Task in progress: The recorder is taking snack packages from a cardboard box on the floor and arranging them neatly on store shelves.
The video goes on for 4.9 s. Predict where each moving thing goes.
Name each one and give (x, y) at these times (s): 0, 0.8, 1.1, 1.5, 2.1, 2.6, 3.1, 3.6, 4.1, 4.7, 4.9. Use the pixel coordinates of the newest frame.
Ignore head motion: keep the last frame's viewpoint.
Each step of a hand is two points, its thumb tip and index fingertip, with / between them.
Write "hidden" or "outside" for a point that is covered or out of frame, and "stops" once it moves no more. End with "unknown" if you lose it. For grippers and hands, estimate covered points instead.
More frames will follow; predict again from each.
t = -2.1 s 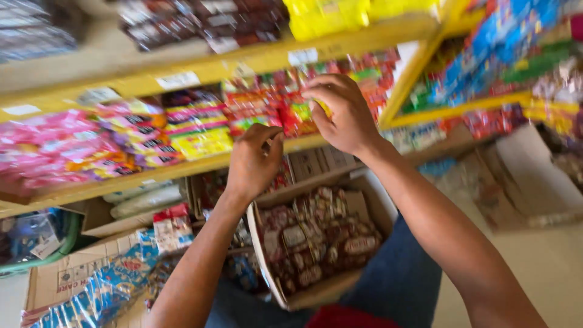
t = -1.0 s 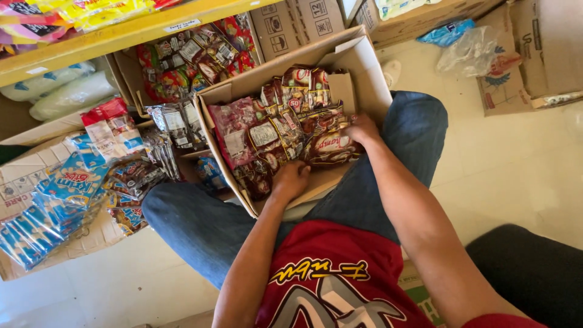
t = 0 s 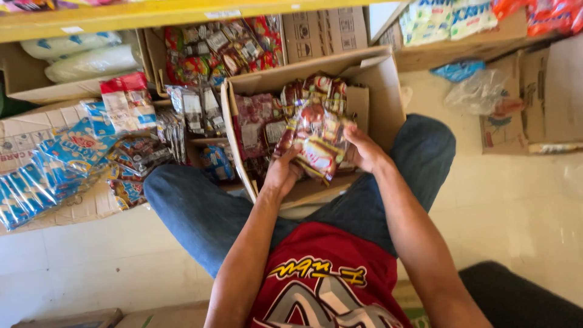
brown Champi candy bag: (315, 141) (224, 111) hidden hidden hidden hidden hidden hidden hidden hidden hidden
left hand: (297, 146)/(299, 139) (226, 136)/(224, 107) outside unknown
right hand: (345, 129)/(337, 121) (274, 123)/(275, 79) outside unknown

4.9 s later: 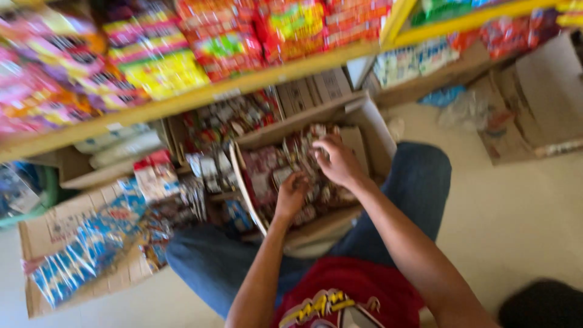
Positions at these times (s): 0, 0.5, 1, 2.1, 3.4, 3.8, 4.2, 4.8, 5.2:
brown Champi candy bag: (333, 187) (337, 181) (337, 176) (312, 161) (291, 198) (208, 137) outside hidden hidden
left hand: (306, 178)/(308, 175) (320, 208)/(316, 202) (325, 210)/(320, 205) (287, 181)/(302, 182) (291, 201)/(280, 190) (220, 162)/(186, 127) (16, 25)/outside unknown
right hand: (316, 153)/(315, 144) (345, 179)/(338, 172) (349, 167)/(339, 157) (335, 175)/(325, 164) (314, 187)/(311, 182) (253, 124)/(246, 107) outside unknown

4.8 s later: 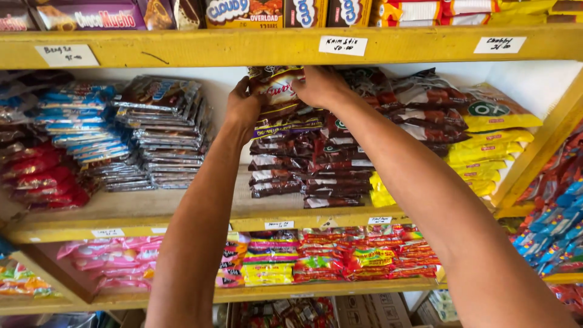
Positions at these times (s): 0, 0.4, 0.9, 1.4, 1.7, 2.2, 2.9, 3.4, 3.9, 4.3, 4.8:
brown Champi candy bag: (281, 91) (276, 94) (274, 95) (279, 98) (279, 95) (287, 120) stops
left hand: (268, 94)/(262, 75) (260, 86)/(265, 71) (257, 79)/(266, 85) (255, 85)/(257, 103) (252, 97)/(252, 110) (286, 222)/(292, 220) outside outside outside outside outside
right hand: (294, 84)/(303, 61) (267, 70)/(276, 66) (260, 71)/(272, 63) (262, 74)/(273, 57) (273, 81)/(279, 64) (297, 218)/(293, 202) outside outside outside outside outside

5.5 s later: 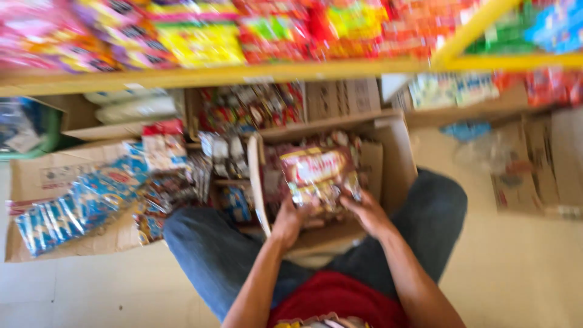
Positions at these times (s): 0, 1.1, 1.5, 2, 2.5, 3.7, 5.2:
brown Champi candy bag: (319, 175) outside outside outside outside outside hidden
left hand: (313, 201)/(308, 186) outside outside outside outside outside (323, 198)/(318, 185)
right hand: (342, 199)/(337, 187) outside outside outside outside outside (355, 175)/(353, 170)

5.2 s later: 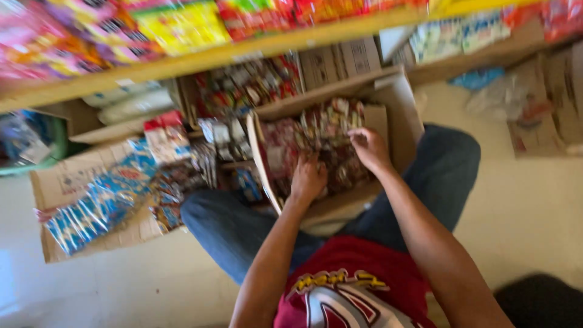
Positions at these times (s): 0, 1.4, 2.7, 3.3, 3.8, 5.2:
brown Champi candy bag: (343, 162) (332, 151) outside outside outside outside
left hand: (322, 166)/(317, 153) (323, 149)/(316, 143) outside outside outside outside
right hand: (353, 139)/(350, 134) (345, 140)/(343, 132) outside outside outside outside

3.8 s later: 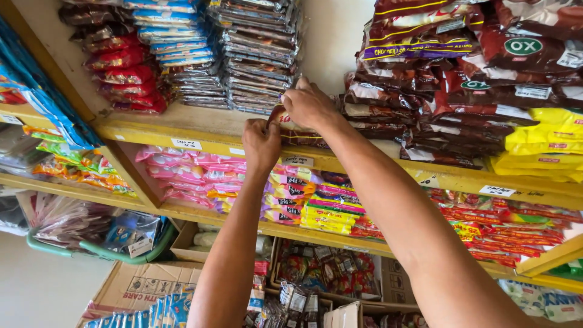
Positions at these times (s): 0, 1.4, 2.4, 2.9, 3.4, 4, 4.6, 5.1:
brown Champi candy bag: (296, 120) (301, 114) (298, 116) (303, 117) (305, 128) hidden hidden hidden
left hand: (273, 124)/(269, 132) (273, 135)/(272, 135) (291, 123)/(286, 107) (281, 124)/(281, 106) (326, 243)/(320, 232) outside outside outside
right hand: (285, 99)/(290, 102) (346, 140)/(324, 135) (303, 118)/(303, 97) (323, 136)/(319, 116) (435, 268)/(430, 258) outside outside outside

